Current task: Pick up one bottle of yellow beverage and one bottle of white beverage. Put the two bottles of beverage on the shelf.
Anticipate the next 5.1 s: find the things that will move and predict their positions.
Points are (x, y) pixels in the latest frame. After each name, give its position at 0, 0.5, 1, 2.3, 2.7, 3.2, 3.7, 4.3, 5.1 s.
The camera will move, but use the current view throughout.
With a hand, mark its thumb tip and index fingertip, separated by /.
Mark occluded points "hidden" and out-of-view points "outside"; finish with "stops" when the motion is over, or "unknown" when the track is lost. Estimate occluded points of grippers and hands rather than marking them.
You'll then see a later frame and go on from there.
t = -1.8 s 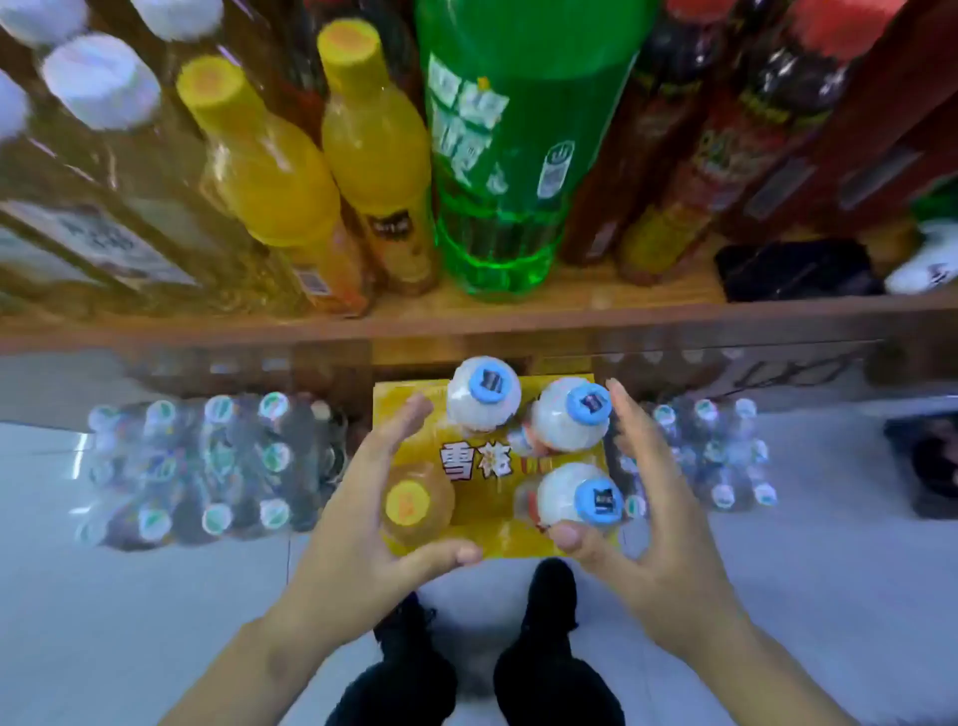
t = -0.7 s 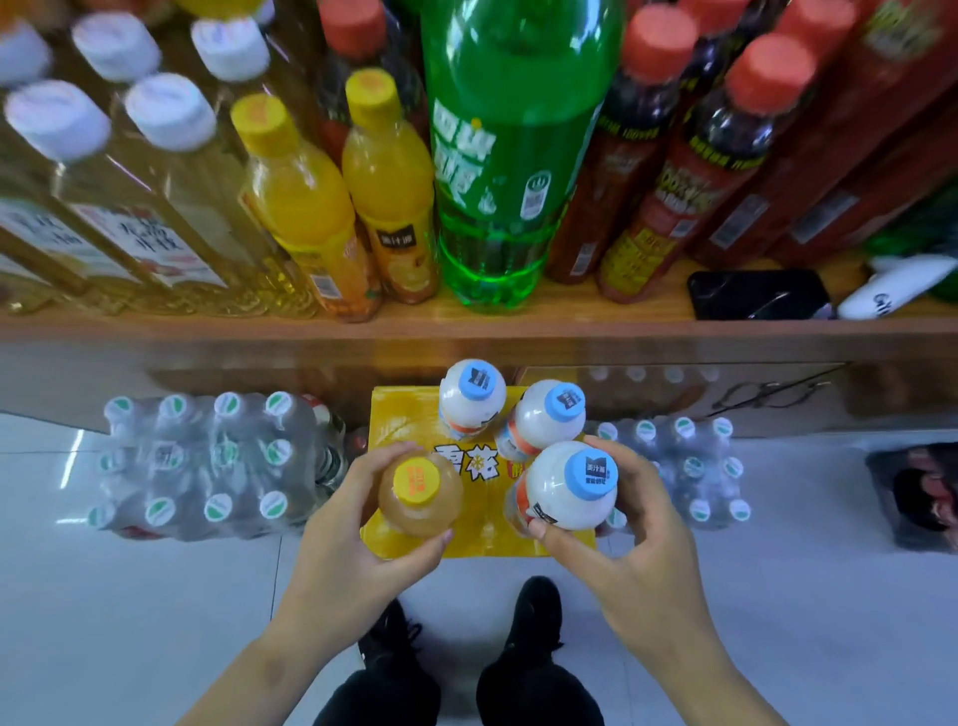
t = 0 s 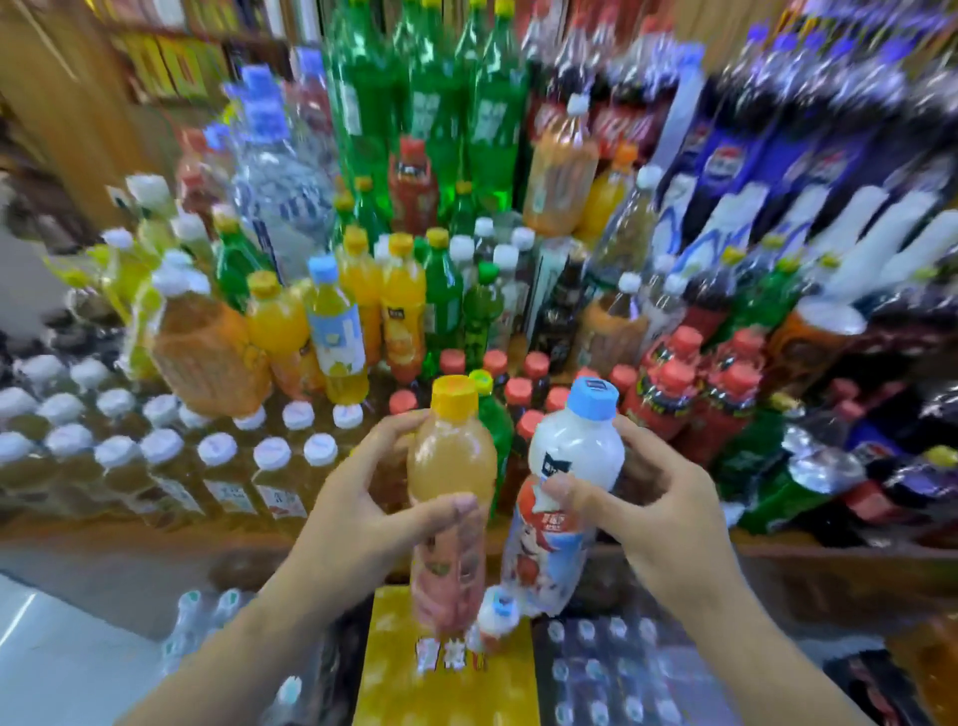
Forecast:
yellow-capped peach drink bottle: (451, 509) (469, 307) (468, 260) outside hidden hidden hidden hidden hidden
white drink bottle with blue cap: (561, 498) (641, 322) (646, 248) outside hidden hidden hidden hidden hidden
left hand: (473, 499)/(446, 422) (491, 234)/(477, 160) (520, 196)/(493, 99) outside unknown
right hand: (556, 481)/(573, 413) (623, 276)/(641, 206) (662, 177)/(627, 123) outside unknown

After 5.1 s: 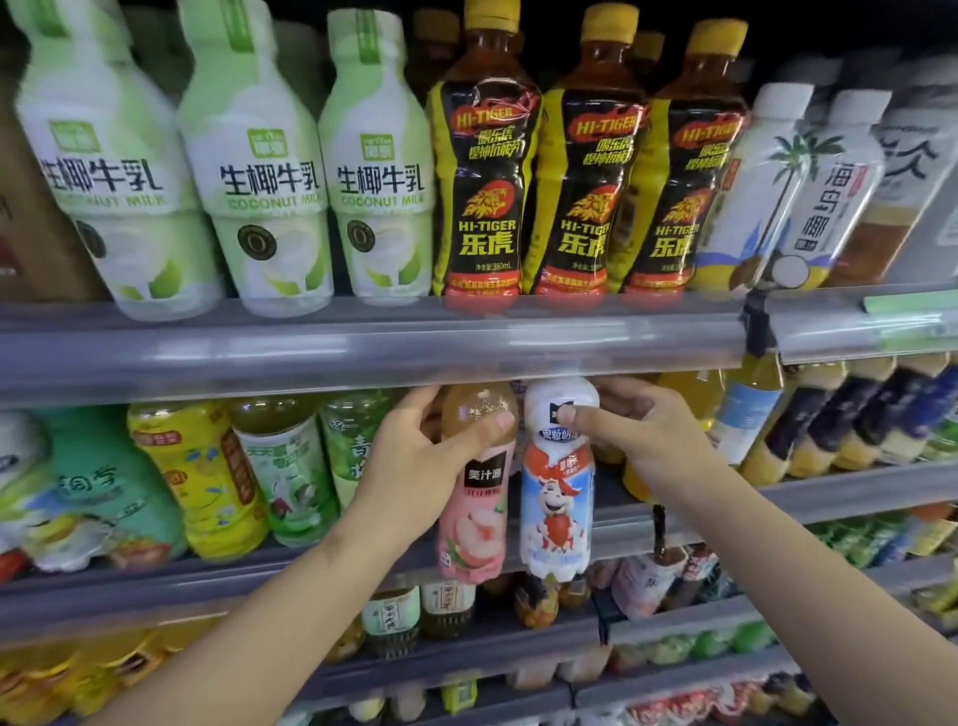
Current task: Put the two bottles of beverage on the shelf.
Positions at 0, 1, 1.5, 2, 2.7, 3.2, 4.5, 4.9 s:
yellow-capped peach drink bottle: (477, 479) (478, 443) (481, 442) (477, 442) (445, 451) (439, 453) (465, 479) (465, 479)
white drink bottle with blue cap: (558, 476) (541, 441) (545, 442) (534, 444) (501, 450) (499, 448) (508, 446) (508, 446)
left hand: (510, 417)/(492, 378) (509, 415)/(483, 368) (497, 428)/(492, 381) (489, 419)/(470, 362) (461, 418)/(424, 372) (449, 417)/(422, 372) (570, 531)/(549, 414) (925, 723)/(921, 566)
right hand: (565, 412)/(557, 378) (556, 418)/(552, 378) (563, 421)/(559, 378) (547, 422)/(543, 376) (513, 431)/(514, 377) (514, 421)/(506, 379) (658, 498)/(679, 396) outside

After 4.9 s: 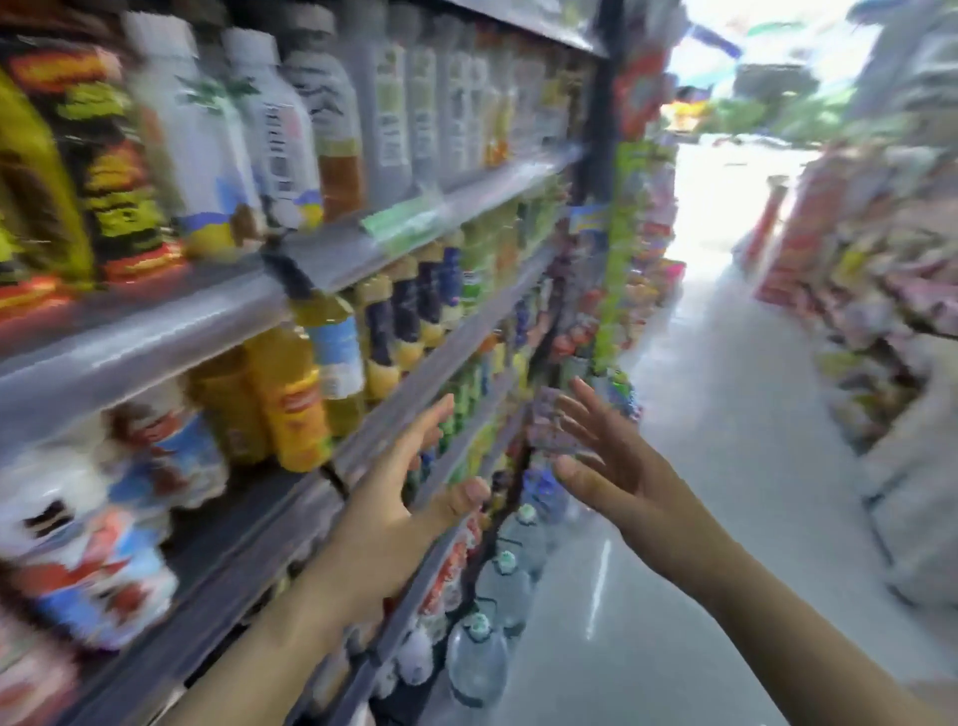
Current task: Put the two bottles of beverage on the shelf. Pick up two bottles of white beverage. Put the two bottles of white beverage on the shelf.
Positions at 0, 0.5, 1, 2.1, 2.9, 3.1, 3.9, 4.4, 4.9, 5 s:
left hand: (479, 487)/(454, 391) outside unknown
right hand: (559, 465)/(570, 370) outside unknown

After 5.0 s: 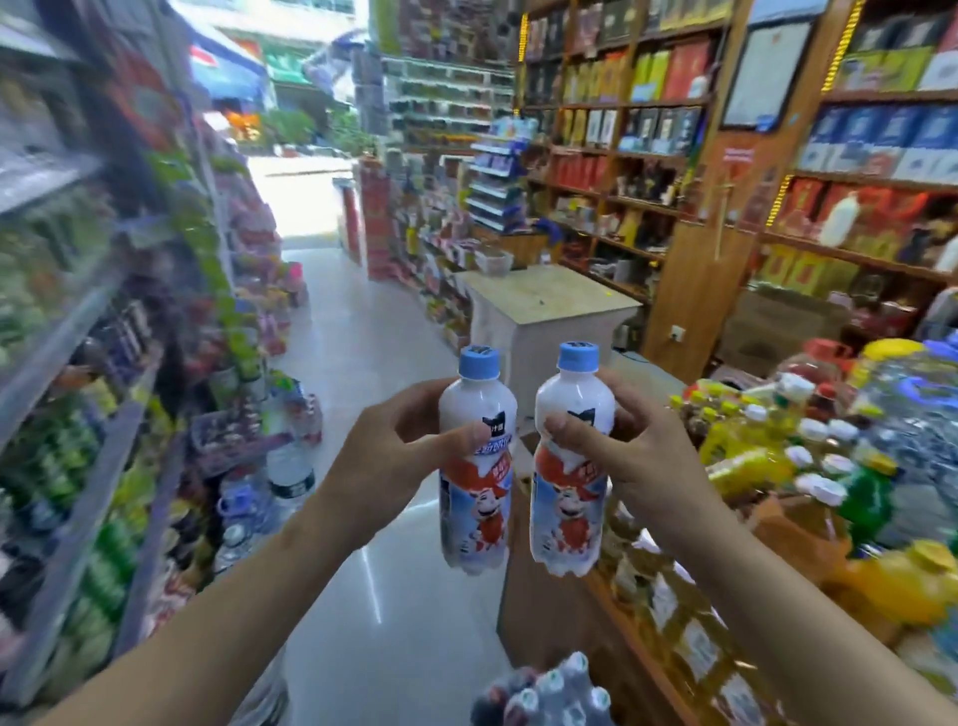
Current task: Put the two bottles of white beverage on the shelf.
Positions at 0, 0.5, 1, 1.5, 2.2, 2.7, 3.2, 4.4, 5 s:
white drink bottle with blue cap: (476, 463) (198, 421) outside outside outside outside outside outside outside
white drink bottle with blue cap: (570, 461) (311, 407) (40, 419) outside outside outside outside outside outside
left hand: (485, 431)/(481, 388) (221, 399)/(220, 357) outside outside outside outside outside outside outside
right hand: (554, 416)/(560, 380) (311, 381)/(310, 344) outside outside outside outside outside outside outside

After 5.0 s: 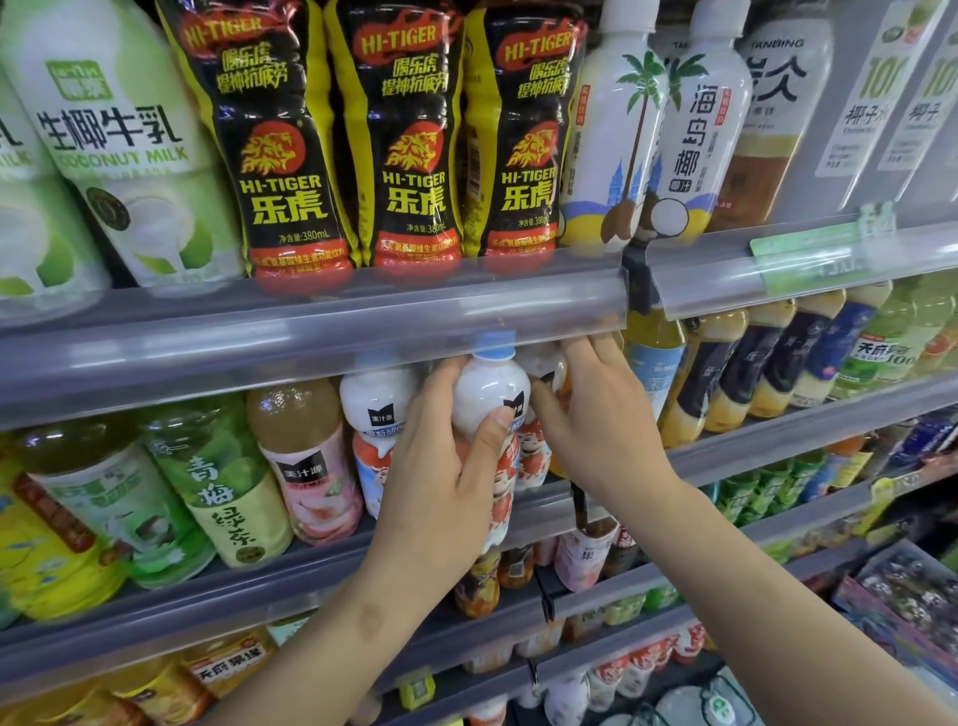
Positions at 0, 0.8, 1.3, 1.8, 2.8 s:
white drink bottle with blue cap: (491, 442) (479, 419) (479, 416) (484, 410) (469, 428)
left hand: (501, 406)/(479, 358) (486, 391)/(474, 353) (486, 396)/(466, 350) (486, 400)/(470, 339) (455, 415)/(431, 368)
right hand: (535, 383)/(545, 346) (527, 375)/(541, 333) (528, 372)/(545, 327) (523, 367)/(542, 339) (517, 384)/(551, 356)

